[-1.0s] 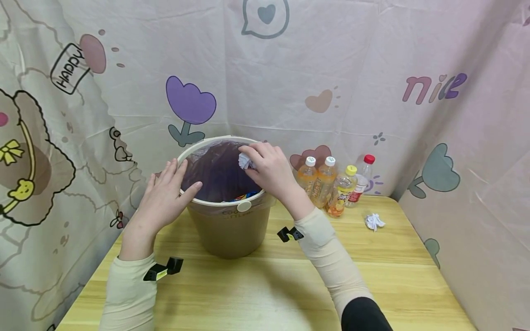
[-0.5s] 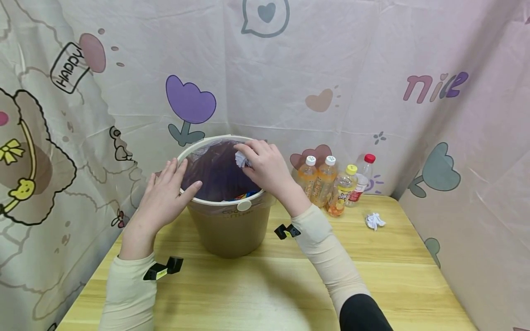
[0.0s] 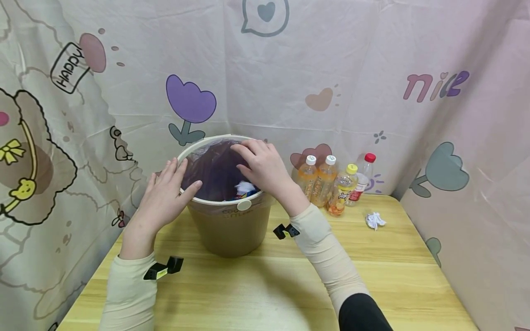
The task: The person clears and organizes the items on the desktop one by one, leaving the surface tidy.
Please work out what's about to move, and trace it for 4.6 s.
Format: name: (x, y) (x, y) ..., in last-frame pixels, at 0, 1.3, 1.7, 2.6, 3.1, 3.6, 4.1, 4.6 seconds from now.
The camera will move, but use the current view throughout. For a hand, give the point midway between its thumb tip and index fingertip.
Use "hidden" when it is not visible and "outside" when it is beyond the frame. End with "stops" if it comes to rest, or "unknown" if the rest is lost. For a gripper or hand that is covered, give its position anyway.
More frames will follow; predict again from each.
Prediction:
right hand: (228, 156) (278, 163) (293, 177) (327, 206) (345, 218) (357, 225) (368, 227) (374, 224)

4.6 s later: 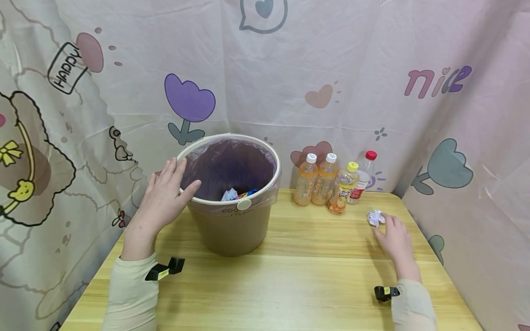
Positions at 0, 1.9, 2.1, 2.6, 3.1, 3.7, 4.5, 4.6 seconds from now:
right hand: (376, 222) (370, 217) (370, 218) (368, 220) (368, 220) (368, 219) (366, 216) (365, 216)

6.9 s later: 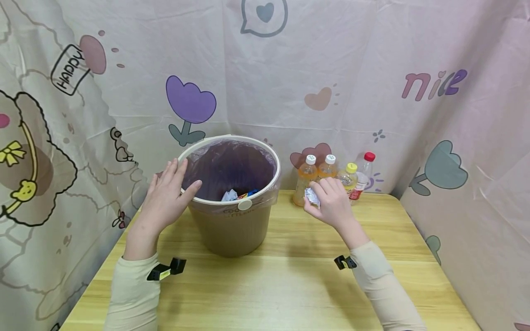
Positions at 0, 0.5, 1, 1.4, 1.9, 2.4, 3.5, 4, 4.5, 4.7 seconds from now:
crumpled white paper ball: (312, 196) (308, 184) (299, 175) (286, 167) (272, 160) (259, 158) (237, 190) stops
right hand: (304, 192) (299, 179) (290, 169) (276, 159) (261, 153) (248, 154) (245, 158) (266, 161) (291, 167) (300, 169)

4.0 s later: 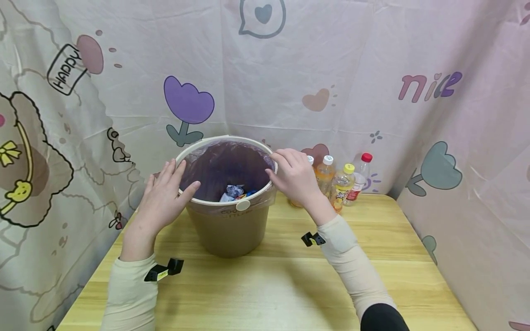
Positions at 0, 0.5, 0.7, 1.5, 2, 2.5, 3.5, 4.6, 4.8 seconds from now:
right hand: (264, 162) (289, 168) (298, 170) (327, 177) (342, 180) (349, 180) (343, 175) (343, 180) (343, 180)

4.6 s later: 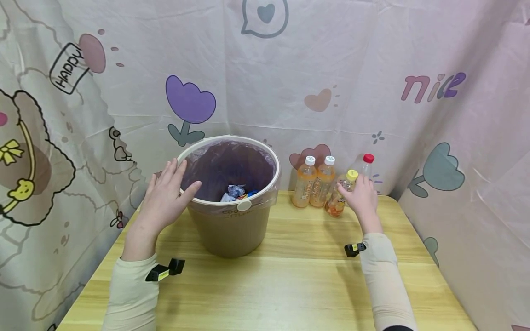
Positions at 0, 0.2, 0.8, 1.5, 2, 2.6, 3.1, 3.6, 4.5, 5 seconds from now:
plastic bottle with yellow cap: (341, 194) (341, 194) (340, 198) (339, 202) (335, 205) (324, 203) (317, 196) (313, 186) (305, 160) (297, 154)
right hand: (345, 181) (344, 181) (341, 188) (341, 195) (334, 198) (324, 198) (318, 193) (313, 183) (308, 164) (301, 162)

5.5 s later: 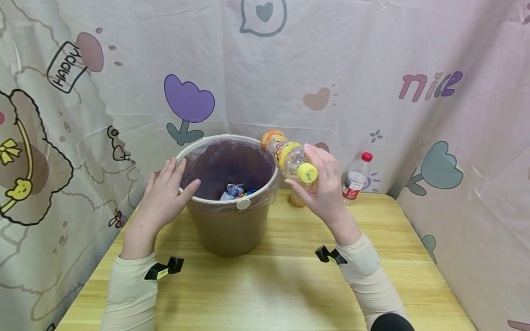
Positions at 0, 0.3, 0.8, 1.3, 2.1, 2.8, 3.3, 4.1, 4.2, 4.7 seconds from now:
plastic bottle with yellow cap: (286, 154) (277, 158) (272, 162) (271, 162) (229, 196) stops
right hand: (292, 165) (285, 170) (280, 176) (278, 175) (275, 178) (286, 184) (302, 186) (316, 189) (318, 189) (323, 186)

